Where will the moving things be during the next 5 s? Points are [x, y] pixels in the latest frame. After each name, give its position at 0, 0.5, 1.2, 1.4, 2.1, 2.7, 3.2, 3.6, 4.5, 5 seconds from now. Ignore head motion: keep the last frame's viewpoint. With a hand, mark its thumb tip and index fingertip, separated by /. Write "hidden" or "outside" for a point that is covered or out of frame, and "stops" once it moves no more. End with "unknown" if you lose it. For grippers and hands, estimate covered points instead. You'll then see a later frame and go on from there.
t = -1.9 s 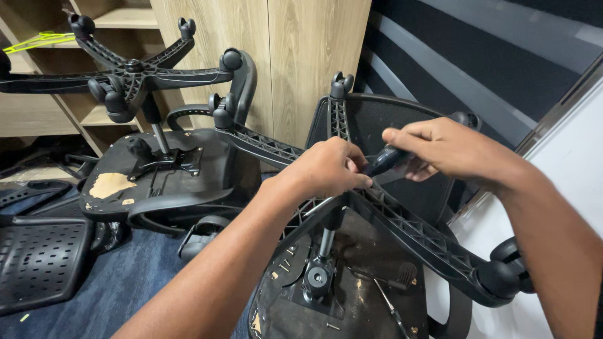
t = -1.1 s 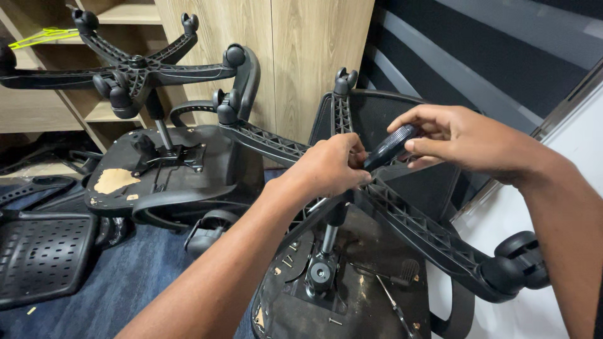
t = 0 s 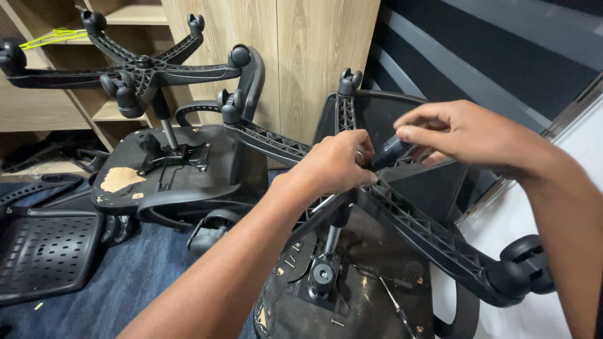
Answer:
left hand: [373, 183]/[368, 155] [377, 181]/[370, 156] [382, 186]/[374, 159] [380, 183]/[374, 159] [377, 188]/[370, 164] [380, 189]/[368, 154] [375, 178]/[363, 152] stops
right hand: [402, 133]/[400, 135] [406, 139]/[396, 126] [412, 136]/[409, 148] [414, 141]/[404, 130] [415, 140]/[410, 151] [398, 138]/[395, 157] [389, 128]/[385, 136] [398, 132]/[383, 125] [388, 139]/[376, 121] [388, 143]/[375, 133]

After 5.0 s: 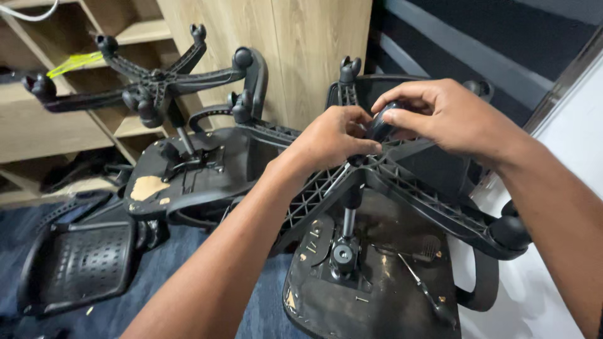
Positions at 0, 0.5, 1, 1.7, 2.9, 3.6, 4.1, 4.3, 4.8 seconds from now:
screwdriver with ribbed black handle: [376, 134] [375, 134] [375, 137] [372, 134] [367, 137] stops
left hand: [377, 152]/[375, 131] [378, 151]/[377, 135] [378, 154]/[371, 130] [374, 151]/[368, 131] [371, 151]/[367, 133] [367, 153]/[369, 140] [363, 153]/[364, 148] [360, 158]/[356, 140] [365, 161]/[350, 149]
right hand: [388, 118]/[375, 111] [389, 116]/[379, 110] [386, 116]/[383, 117] [391, 115]/[380, 96] [382, 109]/[377, 105] [383, 111]/[383, 109] [379, 112]/[373, 108] [378, 112]/[380, 115] [379, 118]/[366, 102]

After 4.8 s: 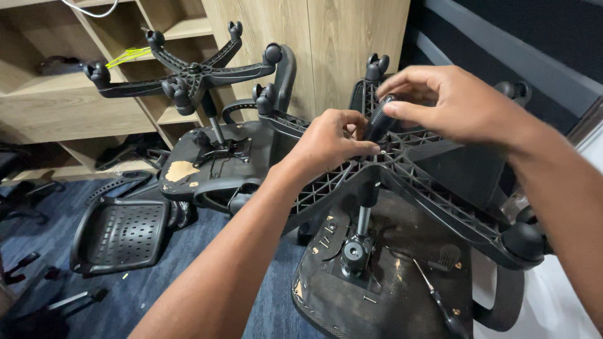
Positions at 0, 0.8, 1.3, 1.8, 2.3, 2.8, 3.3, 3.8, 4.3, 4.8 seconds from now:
left hand: [374, 155]/[360, 142] [368, 150]/[359, 130] [372, 151]/[360, 131] [372, 152]/[366, 134] [371, 151]/[368, 139] [373, 152]/[359, 130] [376, 154]/[360, 133] [369, 139]/[367, 125] [368, 144]/[360, 125] [374, 141]/[364, 120]
right hand: [384, 110]/[375, 93] [386, 110]/[376, 101] [391, 113]/[394, 108] [382, 113]/[379, 104] [383, 107]/[378, 102] [369, 108]/[361, 98] [369, 109]/[359, 92] [377, 113]/[368, 95] [379, 111]/[364, 96] [380, 106]/[368, 93]

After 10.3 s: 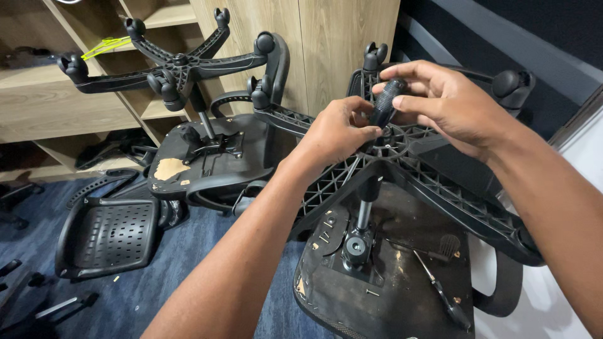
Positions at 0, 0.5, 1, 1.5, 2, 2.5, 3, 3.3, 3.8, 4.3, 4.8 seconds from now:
screwdriver with ribbed black handle: [379, 119] [380, 118] [381, 121] [381, 122] [380, 131] [381, 132] [381, 131] [386, 128] [381, 127] [383, 128] [385, 131]
left hand: [378, 134]/[370, 117] [377, 133]/[370, 119] [375, 129]/[373, 120] [376, 130]/[380, 123] [366, 145]/[379, 140] [377, 148]/[383, 133] [378, 144]/[379, 132] [388, 146]/[375, 124] [387, 144]/[379, 127] [384, 146]/[372, 123] [390, 147]/[378, 129]
right hand: [398, 103]/[387, 77] [398, 102]/[385, 82] [396, 102]/[392, 89] [394, 100]/[394, 89] [391, 106]/[376, 91] [390, 114]/[372, 102] [399, 111]/[377, 99] [398, 98]/[409, 99] [393, 100]/[387, 99] [400, 105]/[400, 99] [398, 104]/[398, 100]

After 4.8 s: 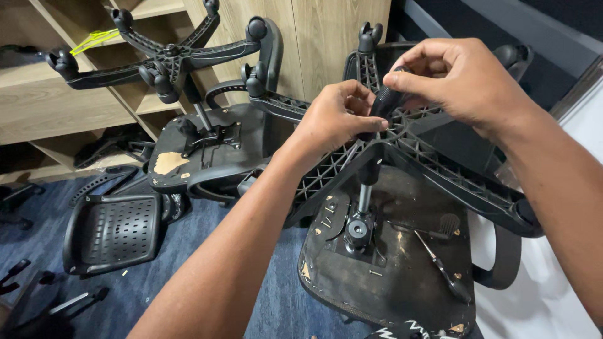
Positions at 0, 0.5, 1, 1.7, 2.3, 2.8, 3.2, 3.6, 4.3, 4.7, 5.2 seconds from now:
screwdriver with ribbed black handle: [381, 110] [382, 109] [387, 101] [380, 110] [379, 108] [380, 109] [379, 110] [380, 109] [383, 112] [382, 108] [390, 97]
left hand: [387, 127]/[374, 109] [386, 122]/[385, 107] [389, 114]/[390, 100] [376, 124]/[383, 114] [384, 125]/[373, 105] [383, 126]/[376, 107] [380, 128]/[379, 114] [381, 125]/[373, 108] [390, 128]/[374, 112] [388, 123]/[378, 103] [390, 110]/[386, 99]
right hand: [393, 81]/[393, 77] [399, 81]/[392, 75] [410, 71]/[398, 64] [402, 85]/[387, 69] [398, 83]/[390, 69] [404, 85]/[388, 68] [402, 89]/[391, 71] [400, 89]/[387, 73] [395, 88]/[397, 84] [397, 86]/[396, 81] [407, 81]/[401, 67]

